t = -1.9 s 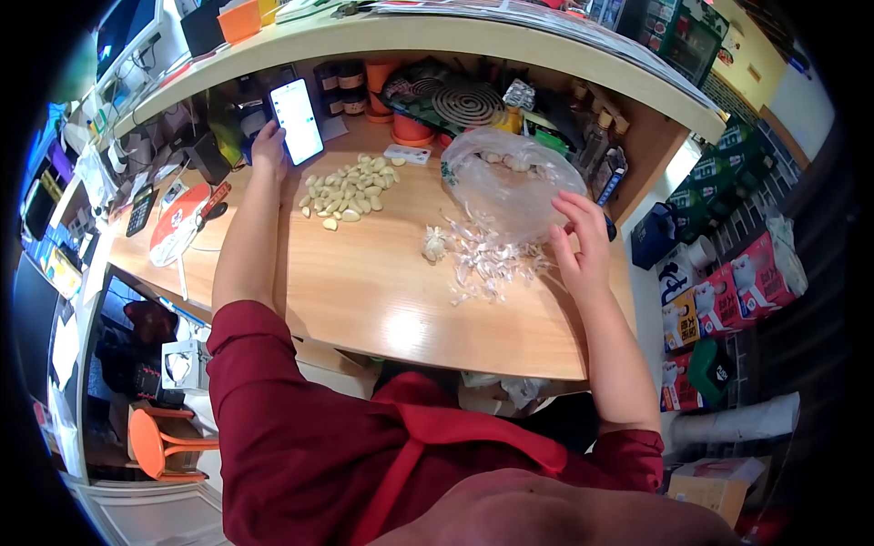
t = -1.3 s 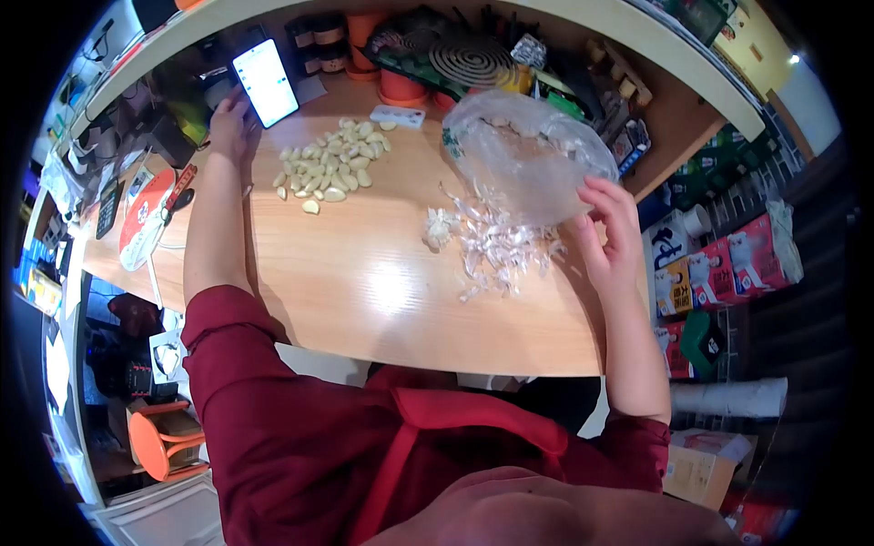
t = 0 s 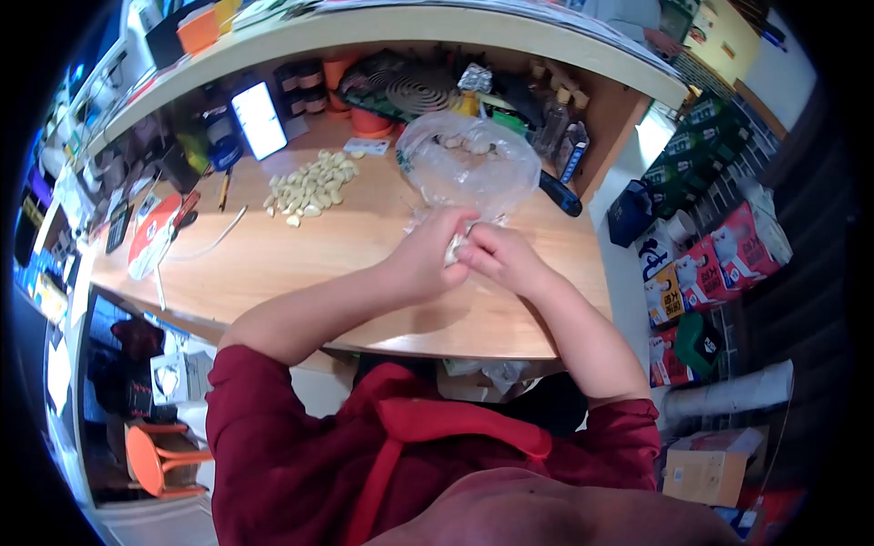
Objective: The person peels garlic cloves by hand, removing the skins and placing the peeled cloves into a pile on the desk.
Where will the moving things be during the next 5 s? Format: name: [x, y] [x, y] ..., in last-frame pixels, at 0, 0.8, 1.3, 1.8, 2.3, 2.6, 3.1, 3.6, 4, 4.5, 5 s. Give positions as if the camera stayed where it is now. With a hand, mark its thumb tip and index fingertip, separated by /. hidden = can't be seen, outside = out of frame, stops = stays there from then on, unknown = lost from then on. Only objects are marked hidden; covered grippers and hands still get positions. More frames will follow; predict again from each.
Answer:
partial garlic bulb: [455, 250] [444, 268] [416, 213] hidden hidden hidden hidden hidden hidden hidden hidden
garlic clove: hidden hidden [486, 222] [469, 222] [454, 229] [454, 226] [453, 231] [450, 236] stops
left hand: [464, 263]/[473, 216] [462, 278]/[478, 236] [436, 218]/[437, 203] [420, 221]/[422, 210] [445, 231]/[444, 221] [444, 229]/[446, 222] [443, 235]/[446, 231] [442, 236]/[440, 236] [444, 239]/[442, 236] [441, 232]/[438, 232] [441, 237]/[446, 236]
right hand: [460, 256]/[471, 254] [458, 253]/[450, 264] [493, 208]/[476, 233] [482, 219]/[466, 210] [461, 235]/[455, 220] [463, 233]/[458, 219] [456, 242]/[457, 227] [454, 246]/[456, 233] [453, 245]/[457, 235] [456, 237]/[455, 229] [456, 244]/[455, 236]

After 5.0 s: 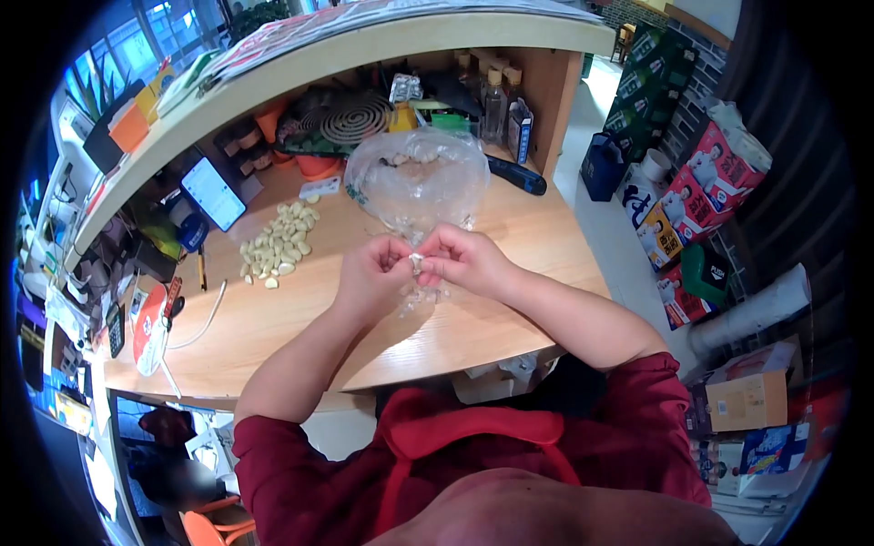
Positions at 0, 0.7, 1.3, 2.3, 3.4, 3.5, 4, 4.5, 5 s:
garlic clove: [415, 259] [438, 220] [545, 443] [411, 236] [425, 264] [423, 267] [426, 256] [424, 261] [422, 251]
left hand: [409, 261]/[413, 259] [403, 251]/[404, 248] [409, 261]/[408, 257] [410, 270]/[402, 240] [411, 268]/[415, 260] [411, 269]/[414, 261] [407, 263]/[409, 252] stops
right hand: [424, 265]/[421, 257] [451, 221]/[440, 212] [564, 437]/[527, 430] [422, 234]/[415, 225] [428, 267]/[425, 256] [427, 271]/[425, 260] [430, 257]/[424, 247] [429, 265]/[426, 254] [424, 262]/[425, 248]

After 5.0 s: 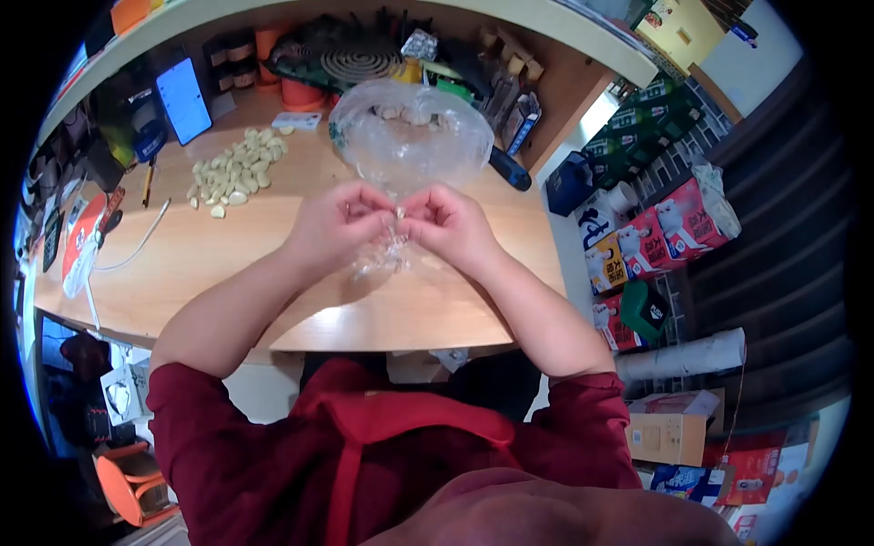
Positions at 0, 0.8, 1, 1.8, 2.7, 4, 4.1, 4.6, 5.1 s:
partial garlic bulb: hidden hidden hidden hidden hidden hidden hidden [324, 210] [388, 228]
garlic clove: [400, 213] [398, 215] [396, 218] [401, 208] [393, 218] [436, 184] [436, 182] [445, 217] hidden
left hand: [386, 218]/[388, 210] [389, 222]/[391, 218] [387, 225]/[391, 223] [373, 209]/[371, 211] [385, 220]/[384, 214] [364, 194]/[377, 185] [360, 182]/[375, 169] [319, 226]/[318, 200] [393, 253]/[397, 202]
right hand: [399, 226]/[403, 211] [404, 225]/[408, 211] [404, 229]/[408, 216] [400, 221]/[407, 202] [401, 229]/[396, 209] [446, 183]/[433, 172] [447, 183]/[436, 170] [431, 200]/[420, 194] [387, 252]/[398, 247]

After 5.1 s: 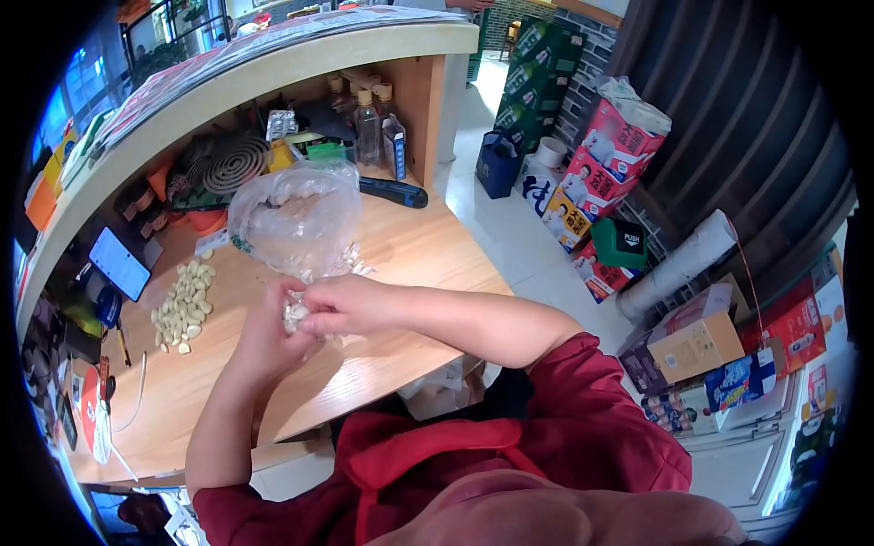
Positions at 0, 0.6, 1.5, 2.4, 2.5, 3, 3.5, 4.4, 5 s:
partial garlic bulb: [294, 313] [306, 330] [284, 315] [248, 309] stops
garlic clove: hidden hidden hidden hidden hidden hidden [297, 299] [305, 280] [303, 289]
left hand: [315, 327]/[298, 284] [332, 347]/[313, 280] [304, 317]/[295, 275] [318, 333]/[326, 311] [321, 331]/[328, 313] [291, 312]/[299, 293] [291, 301]/[300, 290] [278, 294]/[282, 291] [297, 301]/[298, 287]
right hand: [308, 329]/[321, 319] [304, 341]/[328, 336] [304, 286]/[308, 309] [307, 281]/[305, 296] [308, 291]/[300, 304] [306, 281]/[299, 291] [308, 317]/[321, 296] [306, 291]/[315, 287] [303, 300]/[306, 305]

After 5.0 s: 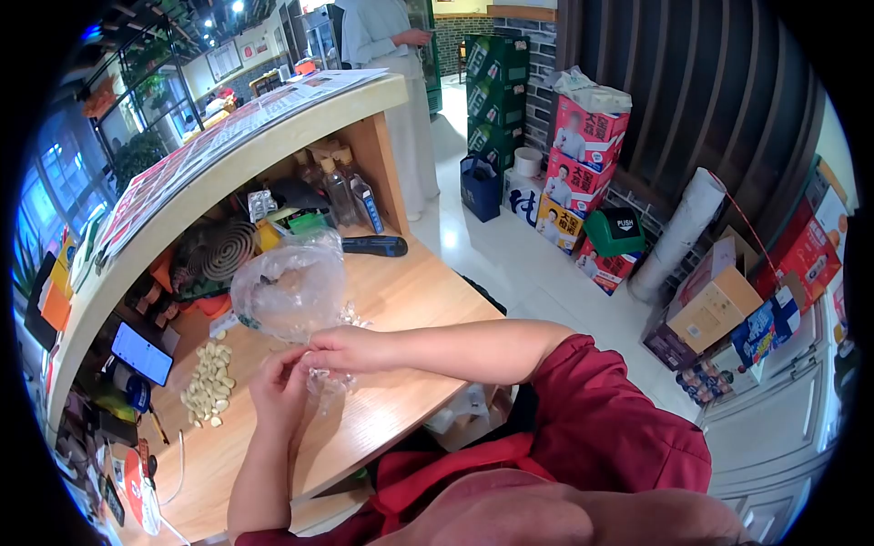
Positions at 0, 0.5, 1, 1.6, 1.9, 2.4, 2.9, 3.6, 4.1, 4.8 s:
left hand: [304, 364]/[302, 351] [300, 371]/[303, 360] [308, 363]/[306, 356] [304, 362]/[303, 355] [303, 360]/[302, 358] [302, 363]/[302, 363] [282, 357]/[281, 357] [316, 373]/[316, 371] [307, 364]/[322, 375] [305, 371]/[300, 359]
right hand: [308, 362]/[314, 366] [310, 372]/[319, 370] [312, 368]/[322, 367] [310, 369]/[322, 371] [311, 365]/[326, 367] [317, 375]/[320, 358] [316, 370]/[313, 348] [314, 366]/[317, 356] stops

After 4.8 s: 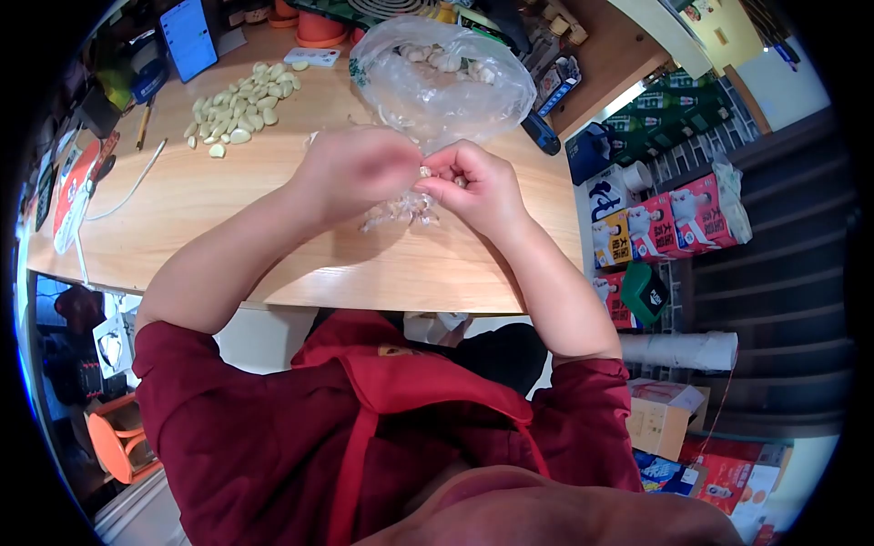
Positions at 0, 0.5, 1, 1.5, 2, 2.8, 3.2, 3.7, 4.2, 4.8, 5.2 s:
garlic clove: [425, 172] [419, 173] [428, 153] [416, 168] [416, 175] [424, 174] [420, 176] [447, 142] [454, 137] [419, 164] [412, 176]
left hand: [401, 174]/[409, 157] [389, 164]/[386, 158] [399, 158]/[413, 133] [406, 173]/[417, 157] [400, 177]/[421, 167] [407, 169]/[429, 165] [403, 168]/[405, 169] [379, 143]/[376, 142] [384, 143]/[390, 140] [409, 169]/[405, 151] [400, 176]/[404, 157]
right hand: [415, 188]/[428, 169] [416, 190]/[421, 168] [429, 170]/[424, 144] [419, 172]/[420, 162] [416, 183]/[426, 173] [432, 186]/[432, 172] [418, 191]/[429, 166] [447, 151]/[452, 136] [458, 147]/[455, 126] [427, 178]/[424, 160] [424, 188]/[424, 174]

